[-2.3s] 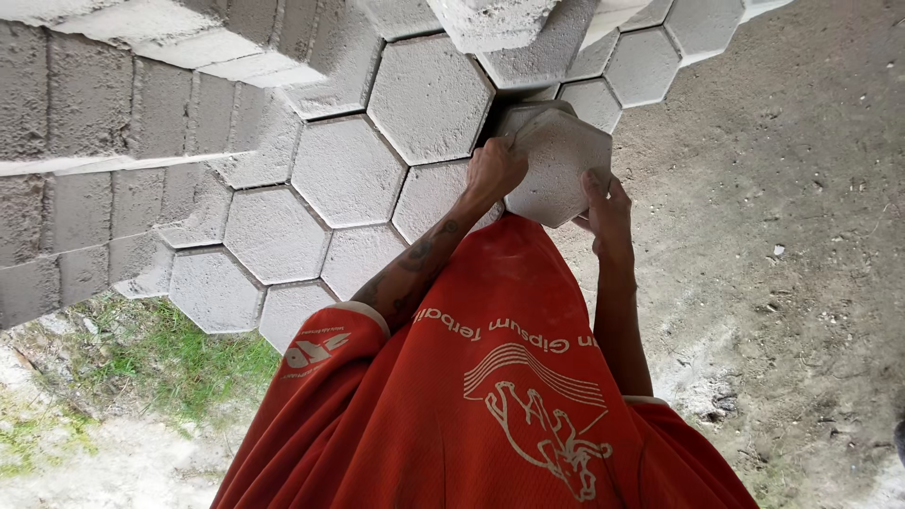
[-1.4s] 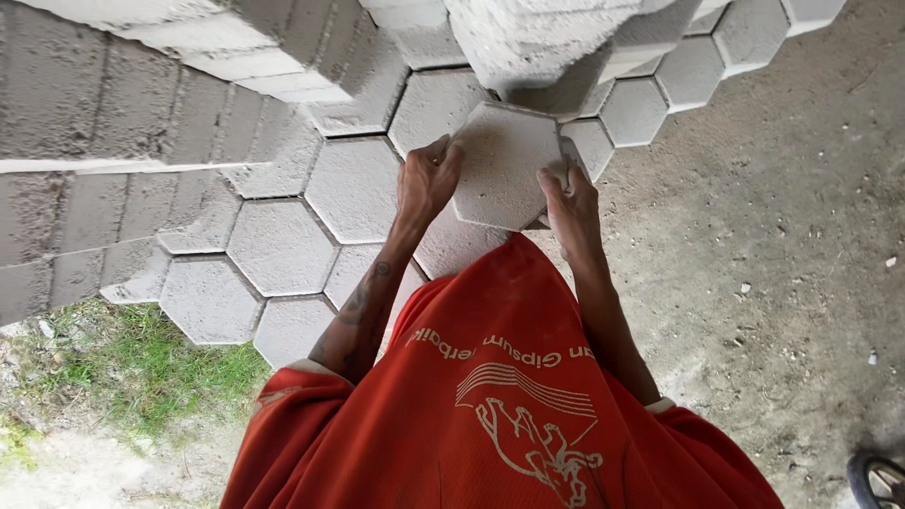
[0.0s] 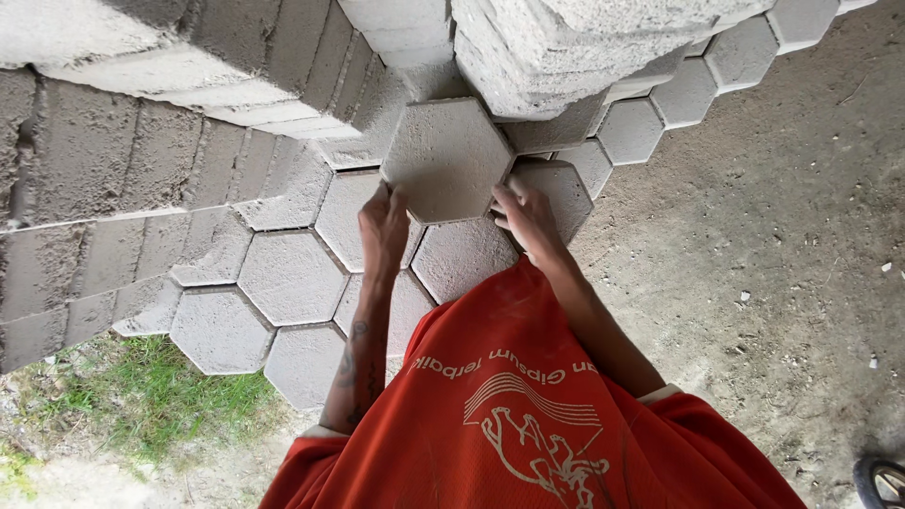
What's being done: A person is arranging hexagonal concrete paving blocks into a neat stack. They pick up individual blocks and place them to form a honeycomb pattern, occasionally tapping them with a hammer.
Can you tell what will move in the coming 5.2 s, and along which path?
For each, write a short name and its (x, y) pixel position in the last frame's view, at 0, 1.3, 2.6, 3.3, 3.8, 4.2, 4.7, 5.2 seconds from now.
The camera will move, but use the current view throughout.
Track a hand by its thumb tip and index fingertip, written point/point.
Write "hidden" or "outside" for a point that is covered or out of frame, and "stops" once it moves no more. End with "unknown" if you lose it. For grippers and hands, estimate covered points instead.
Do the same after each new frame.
hexagonal concrete paving block: (447, 160) (443, 151) (436, 159) (431, 142) (431, 134) (425, 127) stops
left hand: (396, 197)/(403, 197) (385, 154)/(392, 160) (381, 153)/(401, 181) (379, 155)/(393, 174) (374, 150)/(393, 168) (373, 146)/(389, 159) (432, 201)/(396, 180) (477, 259)/(473, 239)
right hand: (491, 184)/(510, 177) (503, 157)/(505, 161) (505, 170)/(495, 193) (481, 163)/(489, 193) (478, 154)/(484, 181) (472, 135)/(483, 162) (495, 182)/(491, 170) (537, 248)/(534, 235)

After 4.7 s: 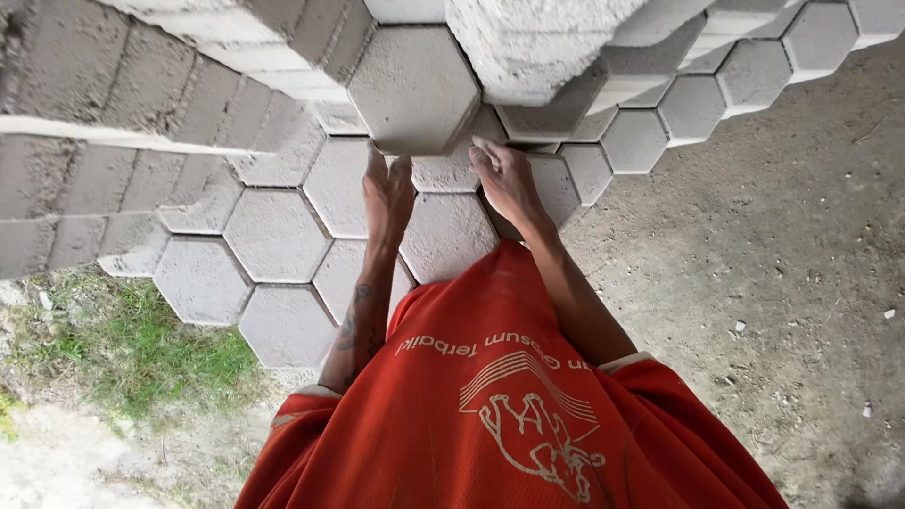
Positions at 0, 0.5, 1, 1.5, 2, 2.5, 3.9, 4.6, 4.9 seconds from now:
hexagonal concrete paving block: (546, 189) (546, 189) (546, 189) (546, 189) (546, 189) (526, 200) (547, 222) (556, 229) (585, 244)
left hand: (407, 160)/(377, 140) (448, 225)/(448, 208) (442, 267)/(448, 251) (437, 298)/(444, 286) (457, 312)/(467, 302) (534, 303)/(538, 296) (537, 254)/(511, 251) (548, 260)/(520, 249) (557, 266)/(532, 253)
right hand: (471, 149)/(472, 141) (509, 222)/(510, 212) (508, 293)/(509, 277) (516, 259)/(518, 248) (538, 206)/(544, 177) (541, 184)/(545, 158) (575, 214)/(590, 188) (581, 218)/(591, 191) (628, 247)/(641, 222)

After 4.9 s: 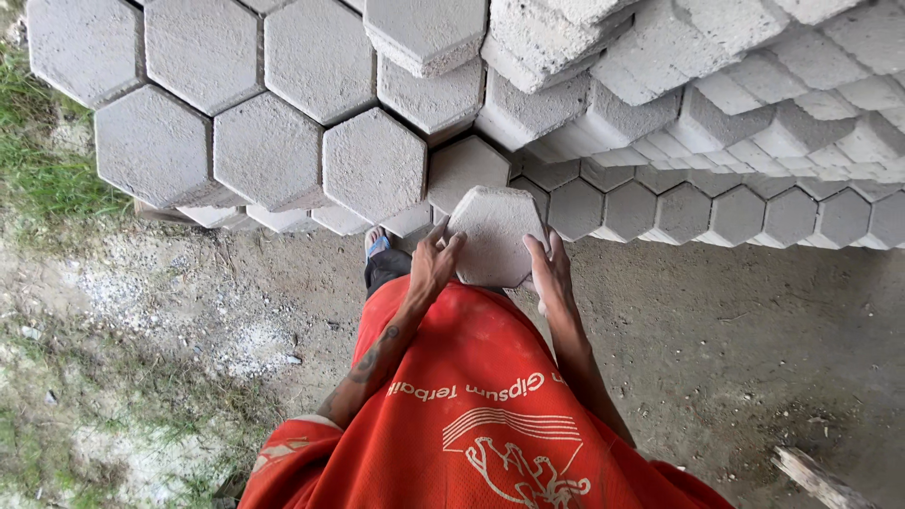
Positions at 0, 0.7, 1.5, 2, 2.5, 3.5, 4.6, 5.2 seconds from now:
hexagonal concrete paving block: (496, 238) (384, 186) (384, 43) (385, 26) (401, 6) outside outside outside
left hand: (462, 233)/(448, 215) (357, 168)/(356, 147) (345, 12)/(355, 11) outside outside (359, 41)/outside outside (382, 31)/outside
right hand: (530, 238)/(551, 233) (422, 202)/(467, 194) (432, 53)/(481, 71) (369, 105)/(458, 89) (381, 85)/(476, 69) (403, 85)/(484, 49) (402, 42)/(489, 12) (424, 85)/(498, 37)

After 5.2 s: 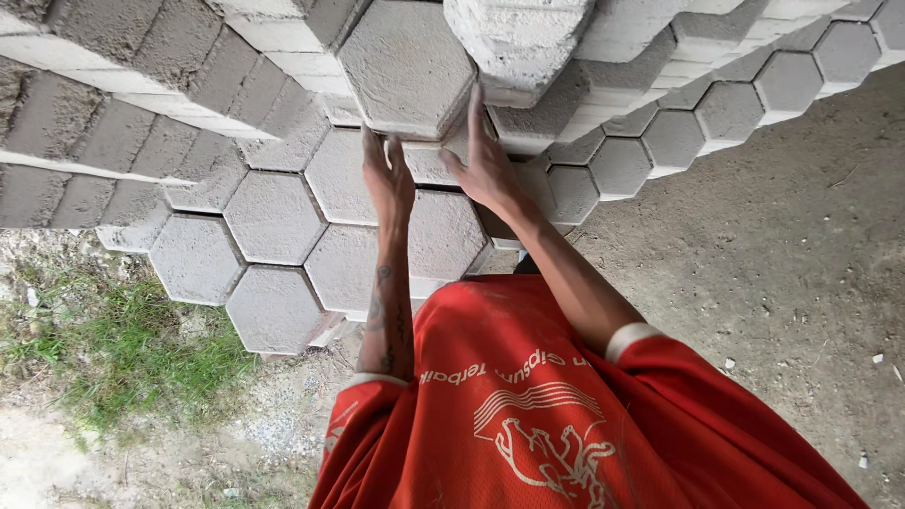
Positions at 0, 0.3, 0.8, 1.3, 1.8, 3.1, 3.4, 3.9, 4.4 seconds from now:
hexagonal concrete paving block: (529, 187) (529, 187) (529, 187) (529, 187) (529, 187) (523, 215) (527, 219) (526, 221) (540, 237)
left hand: (393, 135)/(371, 109) (451, 202)/(450, 188) (504, 218)/(497, 207) (519, 238)/(509, 232) (533, 247)/(520, 243) (502, 230)/(492, 232) (514, 247)/(501, 243) (509, 249)/(498, 253) (521, 246)/(500, 248)
right hand: (440, 152)/(482, 83) (517, 219)/(529, 199) (542, 225)/(551, 208) (544, 226)/(547, 208) (558, 217)/(566, 204) (549, 233)/(568, 226) (546, 206)/(554, 189) (541, 201)/(534, 176) (557, 211)/(569, 197)

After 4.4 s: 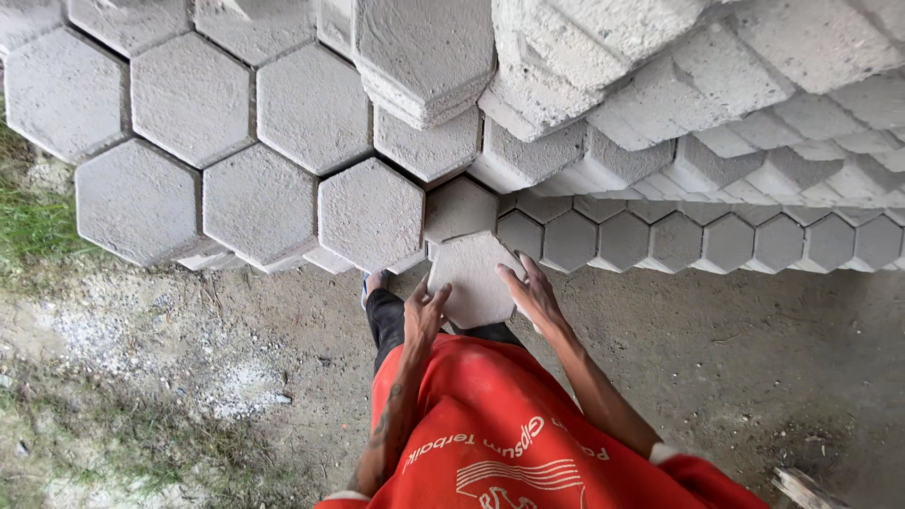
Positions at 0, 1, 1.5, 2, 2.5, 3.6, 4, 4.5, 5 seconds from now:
hexagonal concrete paving block: (475, 280) (424, 75) (419, 55) (417, 21) (417, 20) outside stops
left hand: (452, 280)/(432, 271) (357, 46)/(352, 56) (367, 132)/(314, 26) (351, 91)/outside (379, 106)/outside (498, 117)/(499, 48) (514, 99)/(516, 36) (491, 138)/(513, 90) (441, 237)/(454, 223)
right hand: (503, 263)/(520, 255) (484, 77)/(520, 82) (400, 143)/(488, 117) (378, 96)/(475, 85) (394, 104)/(478, 90) (526, 72)/(630, 87) (545, 59)/(624, 88) (536, 83)/(635, 87) (474, 239)/(487, 224)

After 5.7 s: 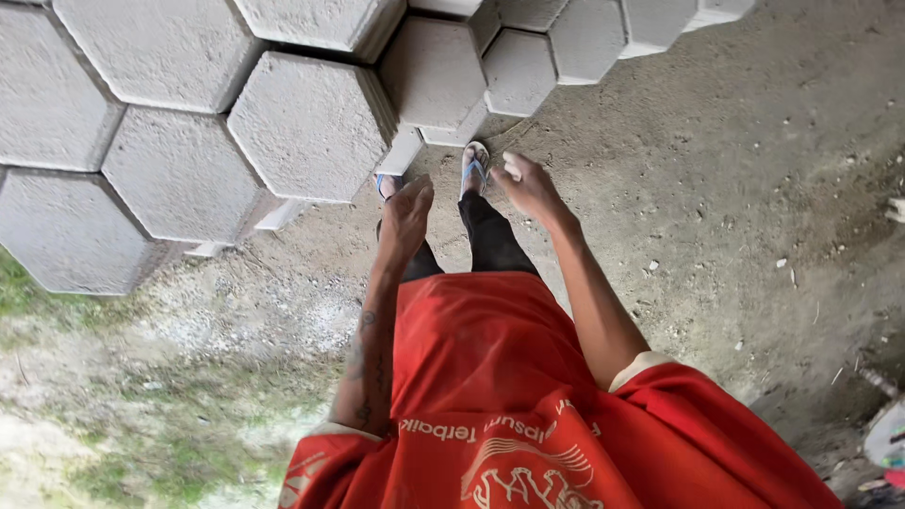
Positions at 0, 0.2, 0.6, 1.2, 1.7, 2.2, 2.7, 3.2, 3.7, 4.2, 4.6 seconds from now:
hexagonal concrete paving block: (433, 72) (433, 72) (433, 72) (441, 108) (438, 105) (438, 106) (442, 107) (451, 138) (462, 250) (118, 200) outside
left hand: (429, 191)/(430, 182) (442, 188)/(442, 180) (430, 150)/(420, 146) (431, 166)/(434, 146) (435, 159)/(423, 144) (424, 129)/(398, 127) (431, 142)/(405, 124) (426, 152)/(409, 139) (408, 278)/(388, 213) outside outside
right hand: (492, 165)/(505, 152) (492, 99)/(509, 88) (460, 69)/(467, 67) (459, 132)/(480, 127) (464, 78)/(475, 64) (462, 80)/(479, 69) (462, 79)/(478, 68) (480, 116)/(495, 112) (548, 245)/(558, 204) (372, 239)/(414, 36) outside

